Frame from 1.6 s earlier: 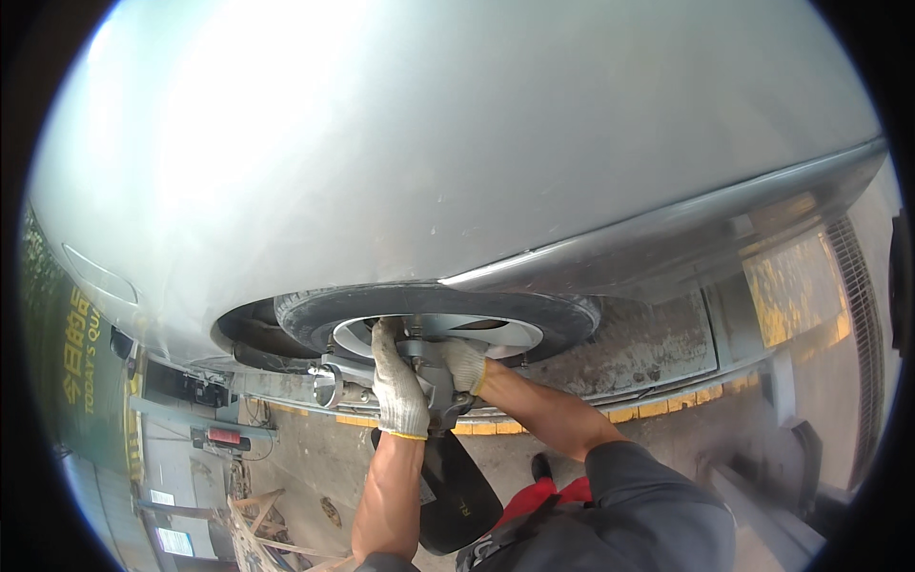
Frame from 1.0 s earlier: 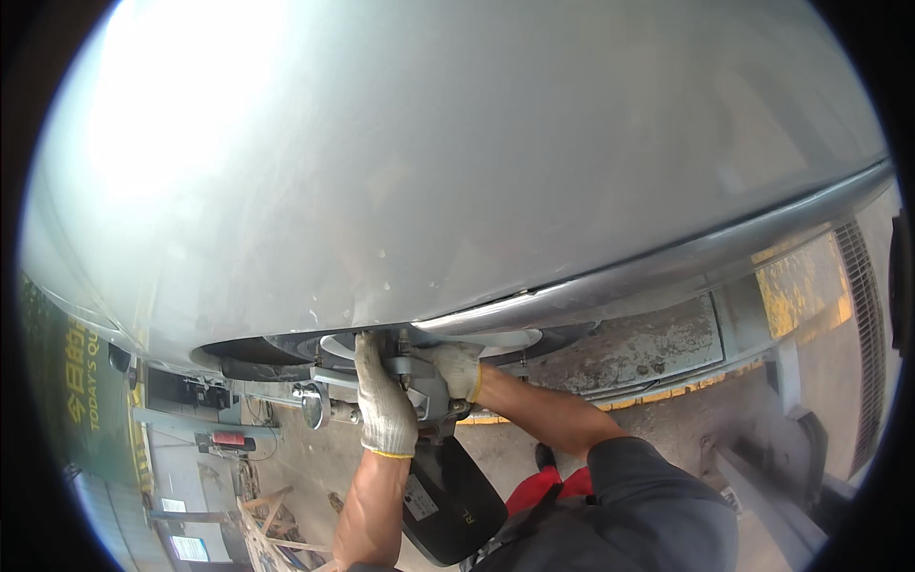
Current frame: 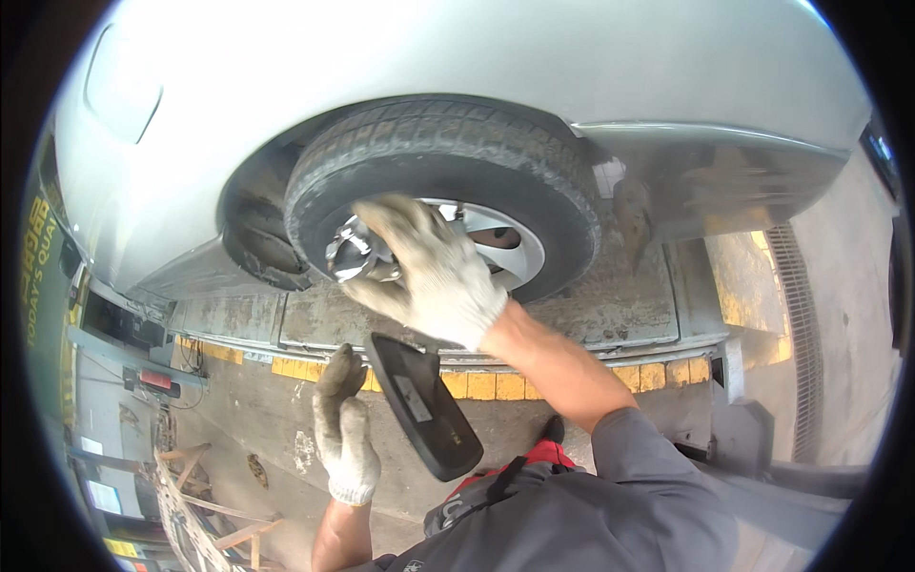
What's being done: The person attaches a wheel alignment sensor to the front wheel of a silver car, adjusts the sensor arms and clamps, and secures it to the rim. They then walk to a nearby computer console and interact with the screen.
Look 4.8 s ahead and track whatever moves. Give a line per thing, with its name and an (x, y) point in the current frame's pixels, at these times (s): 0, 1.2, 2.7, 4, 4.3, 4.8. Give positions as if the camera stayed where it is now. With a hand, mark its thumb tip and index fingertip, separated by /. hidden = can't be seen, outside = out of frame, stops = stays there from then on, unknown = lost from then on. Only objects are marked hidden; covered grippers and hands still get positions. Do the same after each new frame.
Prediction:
wheel alignment clamp with black target plate: (400, 336) (391, 361) hidden hidden hidden hidden
left hand: (346, 403)/(342, 359) (394, 522)/(399, 523) (246, 515)/(252, 516) (167, 468)/(169, 470) (163, 462)/(165, 464) (157, 430)/(160, 432)
right hand: (363, 283)/(374, 214) (333, 265)/(356, 205) (259, 402)/(261, 402) (188, 413)/(192, 413) (160, 418)/(164, 416) (152, 409)/(157, 408)

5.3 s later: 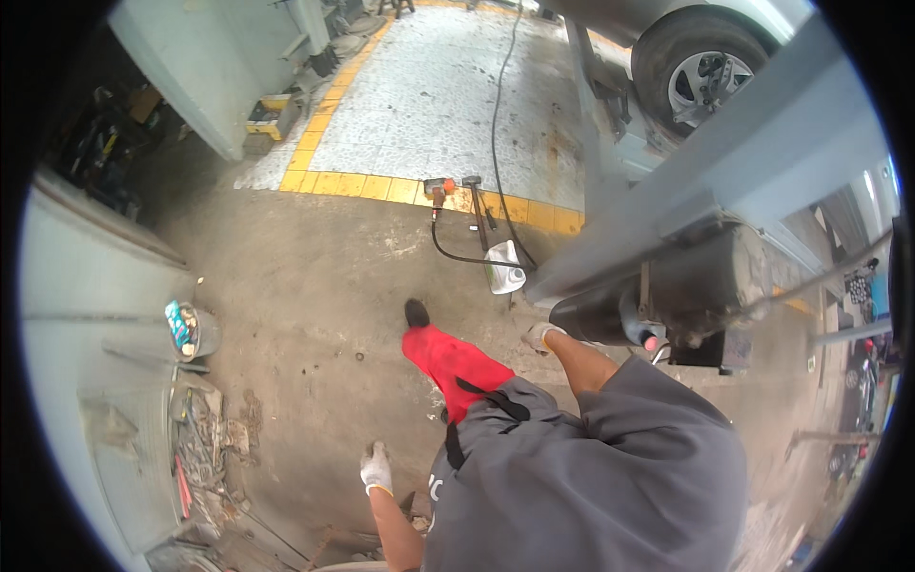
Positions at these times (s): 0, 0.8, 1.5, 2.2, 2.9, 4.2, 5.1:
left hand: (377, 442)/(379, 442) (292, 219)/(296, 228) (312, 92)/(311, 103) (338, 51)/(335, 59) (357, 7)/(357, 14) outside outside
right hand: (520, 339)/(529, 344) (384, 125)/(390, 133) (445, 135)/(442, 137) (417, 4)/(421, 7) outside outside outside

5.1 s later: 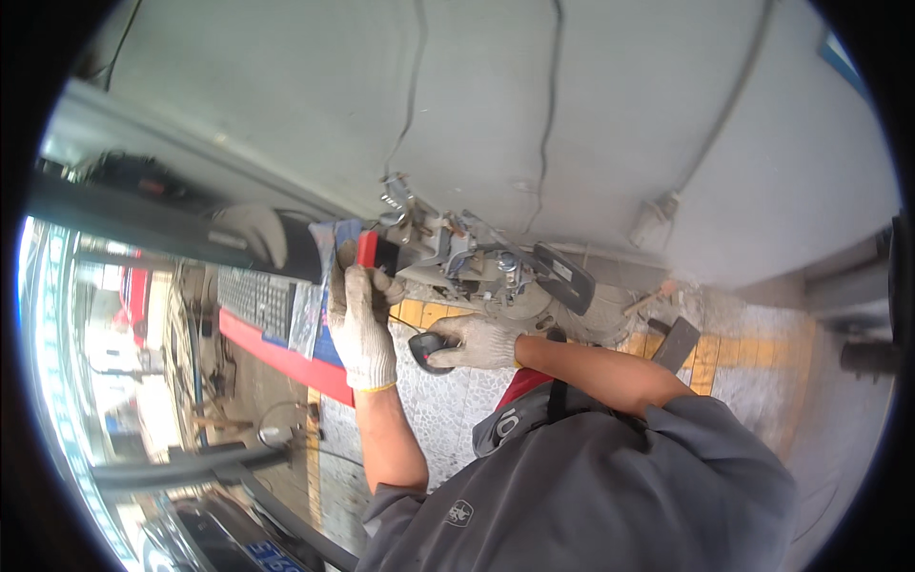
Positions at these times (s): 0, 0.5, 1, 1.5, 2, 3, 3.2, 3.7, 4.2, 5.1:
black wired computer mouse: (430, 350) (312, 340) (321, 315) (323, 325) stops
wheel alignment clamp with black target plate: (436, 239) (436, 239) (436, 239) (462, 247) (501, 242) (508, 238) (515, 237) (506, 215) (518, 239) (541, 249)
left hand: (355, 271)/(355, 249) (283, 335)/(262, 321) (334, 341)/(322, 331) (423, 338)/(403, 329) (489, 279)/(480, 282) (522, 251)/(548, 254) (526, 245)/(550, 243) (534, 225)/(568, 220) (561, 256)/(580, 253) (572, 276)/(579, 283)
right hand: (431, 362)/(426, 338) (303, 338)/(321, 328) (411, 275)/(413, 268) (409, 225)/(395, 192) (415, 212)/(408, 198) (424, 194)/(415, 182) (428, 193)/(418, 182) (439, 186)/(428, 180) (454, 230)/(434, 227) (521, 244)/(499, 242)

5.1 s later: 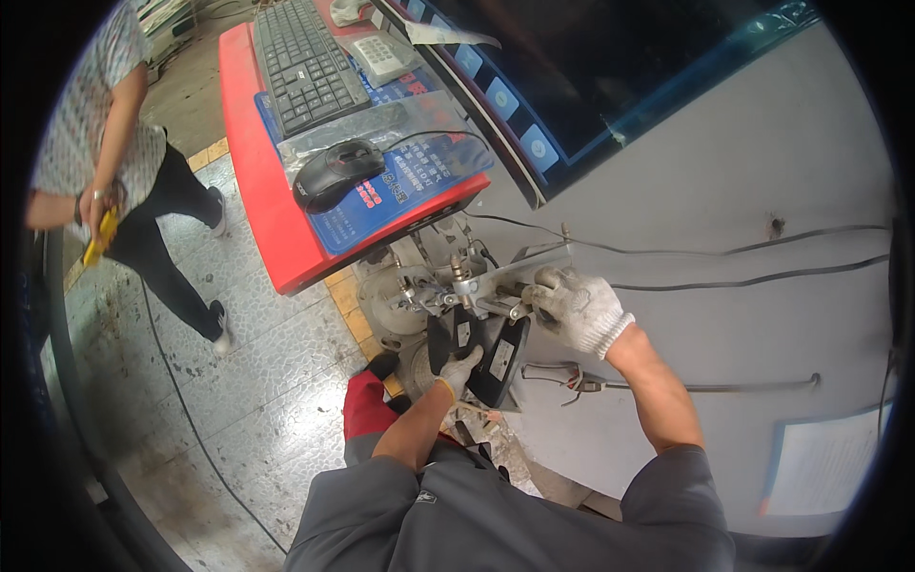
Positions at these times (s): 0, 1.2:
wheel alignment clamp with black target plate: (490, 310) (342, 406)
left hand: (479, 347)/(467, 352) (315, 446)/(317, 462)
right hand: (540, 314)/(529, 295) (408, 427)/(398, 392)

